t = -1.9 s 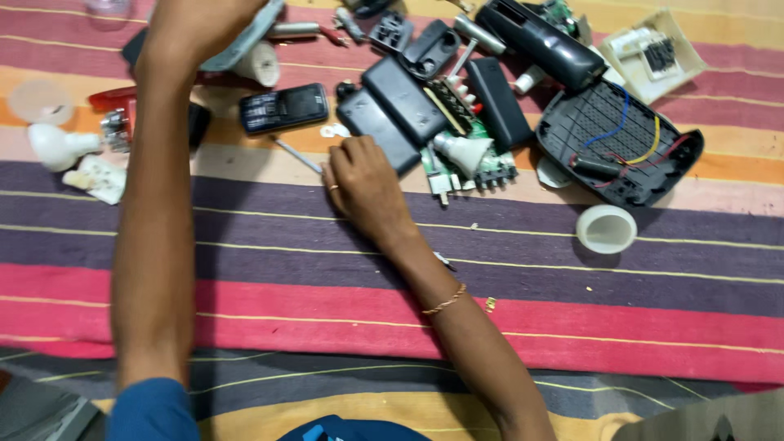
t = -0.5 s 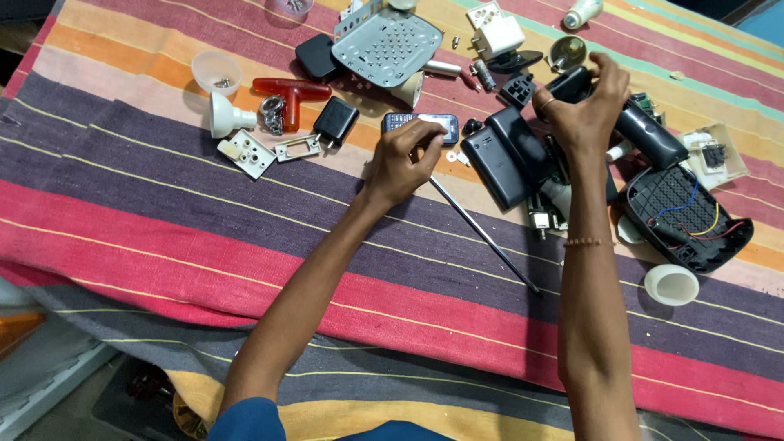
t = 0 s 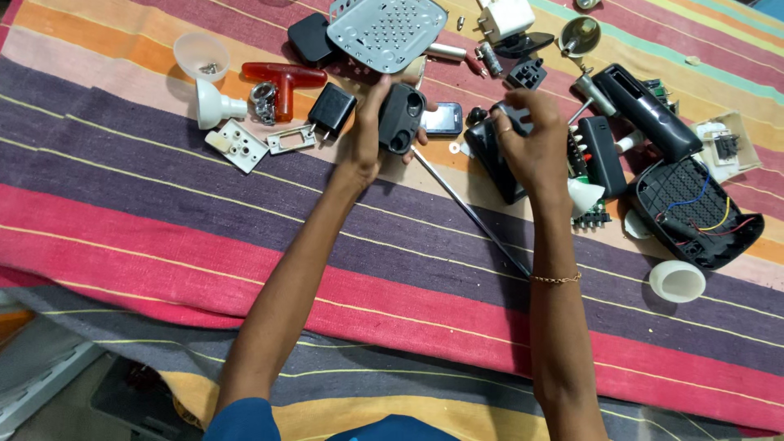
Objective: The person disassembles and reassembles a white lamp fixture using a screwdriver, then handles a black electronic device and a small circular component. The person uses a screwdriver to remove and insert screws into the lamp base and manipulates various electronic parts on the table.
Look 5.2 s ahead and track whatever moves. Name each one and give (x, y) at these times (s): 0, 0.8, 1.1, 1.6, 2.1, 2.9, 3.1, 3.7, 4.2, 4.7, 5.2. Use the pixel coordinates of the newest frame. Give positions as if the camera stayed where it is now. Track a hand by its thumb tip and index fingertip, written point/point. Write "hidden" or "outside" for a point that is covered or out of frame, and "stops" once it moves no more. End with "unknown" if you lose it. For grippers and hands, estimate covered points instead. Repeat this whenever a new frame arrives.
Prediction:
black earbud charging case: (401, 118) (413, 141) (411, 144) (412, 148) (420, 149) (420, 153) (419, 154) (418, 155) (423, 167) stops
small black earbud: (478, 116) hidden hidden hidden hidden hidden hidden hidden hidden (444, 169) (430, 170)
left hand: (386, 79)/(417, 79) (405, 117)/(442, 105) (406, 110)/(437, 109) (407, 107)/(434, 117) (415, 112)/(438, 121) (418, 116)/(439, 124) (417, 115)/(438, 124) (418, 121)/(437, 127) (414, 124)/(441, 140) stops
right hand: (491, 112)/(504, 92) (473, 105)/(479, 96) (494, 135)/(503, 123) (489, 153)/(499, 140) (486, 154)/(497, 143) (483, 156)/(492, 145) (483, 158)/(492, 146) (480, 158)/(490, 147) (467, 169)/(462, 155) (458, 176)/(459, 158) (444, 187)/(447, 167)

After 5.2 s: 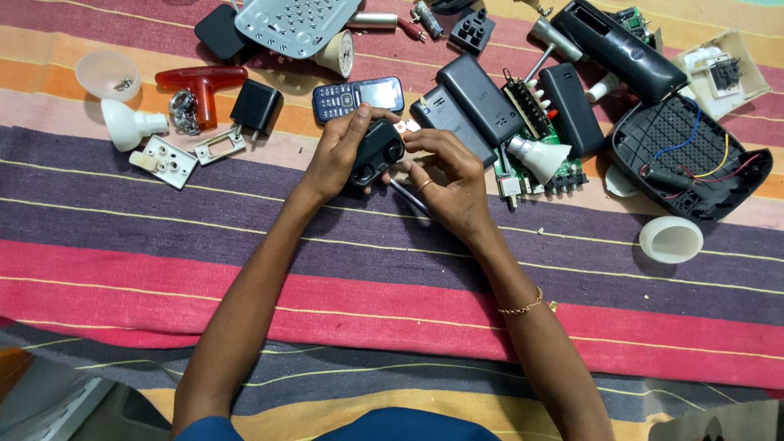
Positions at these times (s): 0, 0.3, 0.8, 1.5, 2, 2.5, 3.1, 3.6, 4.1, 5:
small black earbud: (397, 149) (400, 152) hidden hidden hidden (383, 209) (376, 177) (370, 175) (383, 165) (405, 148)
right hand: (405, 168)/(405, 146) (392, 172)/(402, 143) (394, 187)/(390, 161) (375, 190)/(390, 172) (363, 203)/(379, 175) (382, 222)/(373, 194) (383, 194)/(384, 181) (374, 195)/(375, 183) (370, 197)/(373, 168) (400, 157)/(414, 156)

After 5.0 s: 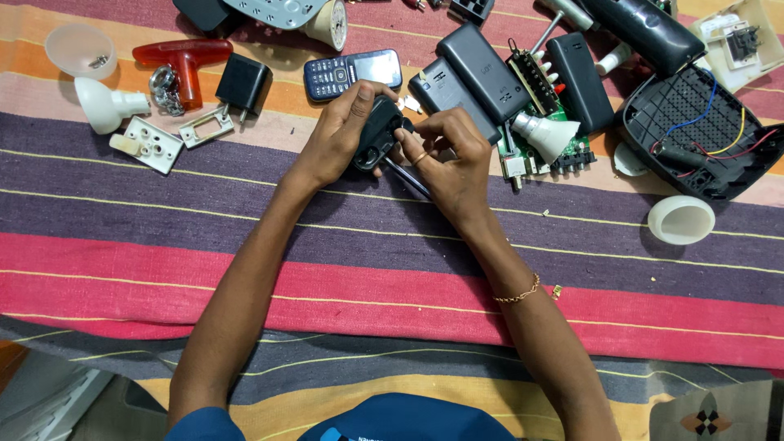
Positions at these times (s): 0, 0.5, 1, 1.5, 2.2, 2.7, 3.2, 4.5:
black earbud charging case: (377, 132) (377, 134) (380, 135) (378, 135) (364, 150) (383, 144) (386, 140) (390, 143)
small black earbud: (404, 126) (395, 132) (398, 134) (376, 148) (345, 167) (366, 161) hidden hidden
left hand: (364, 91)/(395, 99) (363, 90)/(395, 99) (369, 97)/(398, 103) (360, 95)/(399, 106) (329, 84)/(386, 122) (354, 91)/(396, 123) (377, 105)/(394, 121) (401, 153)/(408, 120)
right hand: (399, 136)/(414, 135) (394, 140)/(405, 132) (392, 146)/(404, 126) (377, 179)/(369, 154) (381, 180)/(386, 127) (368, 184)/(380, 144) (386, 169)/(396, 148) (406, 148)/(412, 110)

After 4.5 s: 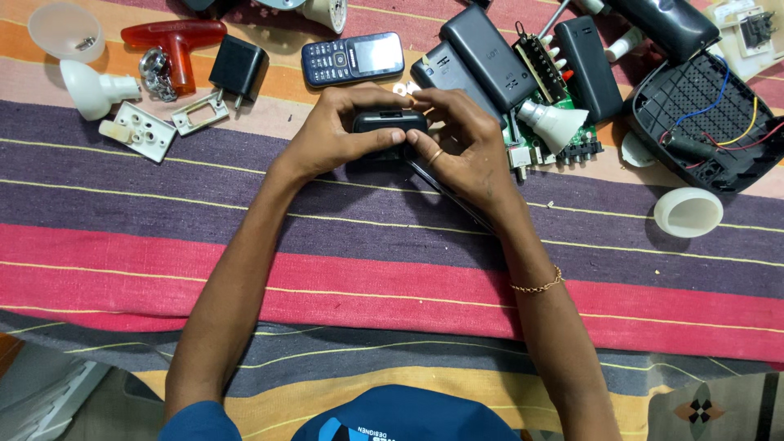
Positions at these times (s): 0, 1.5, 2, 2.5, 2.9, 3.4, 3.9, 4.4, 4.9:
black earbud charging case: (390, 130) (400, 103) (322, 54) (321, 50) (330, 37) (322, 38) stops
large dark keypad phone: (456, 89) (456, 89) (489, 76) (474, 82) (472, 69) (505, 97) (463, 79) stops
black perforated plastic casing: (708, 123) (708, 123) (708, 123) (708, 123) (708, 123) (708, 123) (772, 115) outside (388, 172)
long thin metal rod: (439, 190) (439, 190) (439, 190) (439, 190) (439, 190) (439, 190) (439, 190) (461, 147) (454, 137)
left hand: (401, 141)/(408, 106) (390, 111)/(390, 74) (313, 62)/(296, 33) (304, 55)/(298, 26) (320, 48)/(314, 18) (474, 241)/(484, 226) (443, 221)/(452, 201) (471, 232)/(482, 174) (256, 151)/(328, 140)
right hand: (406, 136)/(413, 95) (406, 126)/(420, 82) (461, 107)/(475, 73) (482, 89)/(502, 60) (485, 94)/(510, 57) (540, 123)/(563, 93) (721, 144)/(718, 121) outside (408, 263)/(369, 235)

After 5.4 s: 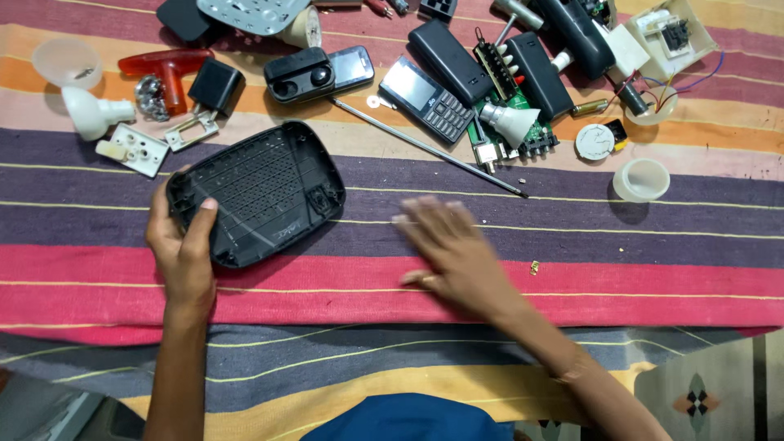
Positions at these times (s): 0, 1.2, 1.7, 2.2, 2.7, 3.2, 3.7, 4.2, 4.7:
black perforated plastic casing: (257, 194) (344, 232) (429, 210) (404, 187) (396, 192) stops
white round LED disc: (594, 142) (594, 142) (594, 142) (629, 133) (448, 153) (438, 150) (416, 134) (334, 98) (327, 98)
left hand: (212, 207)/(194, 177) (300, 225)/(287, 188) (387, 181)/(384, 160) (351, 173)/(347, 152) (389, 167)/(393, 147) (438, 148)/(448, 125) (413, 129)/(423, 109) (318, 84)/(341, 68) (299, 86)/(337, 73)
right hand: (402, 283)/(401, 212) (575, 171)/(596, 152) (648, 140)/(659, 113) (611, 146)/(626, 106) (444, 183)/(449, 128) (444, 181)/(460, 127) (453, 158)/(455, 139) (412, 122)/(403, 112) (396, 117)/(405, 107)

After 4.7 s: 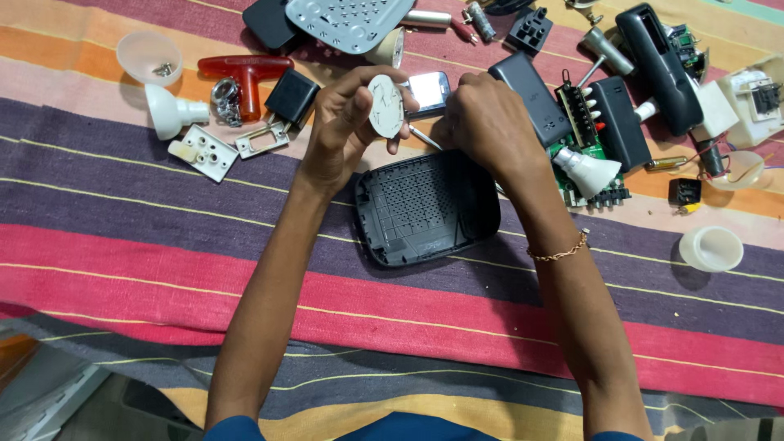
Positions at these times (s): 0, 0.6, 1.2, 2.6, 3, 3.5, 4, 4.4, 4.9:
white round LED disc: (385, 105) (421, 160) (442, 171) (448, 165) (443, 156) (446, 154) (450, 166) (455, 171) (459, 170)
left hand: (362, 95)/(400, 81) (429, 151)/(428, 139) (436, 180)/(449, 146) (436, 189)/(452, 138) (438, 177)/(452, 127) (433, 170)/(452, 123) (444, 194)/(456, 141) (448, 198)/(461, 146) (453, 197)/(464, 145)
right hand: (446, 127)/(457, 117) (465, 171)/(459, 155) (458, 182)/(453, 173) (441, 193)/(460, 168) (482, 196)/(484, 183) (470, 216)/(459, 204) (475, 175)/(473, 168) (466, 182)/(467, 170) (478, 171)/(472, 165)

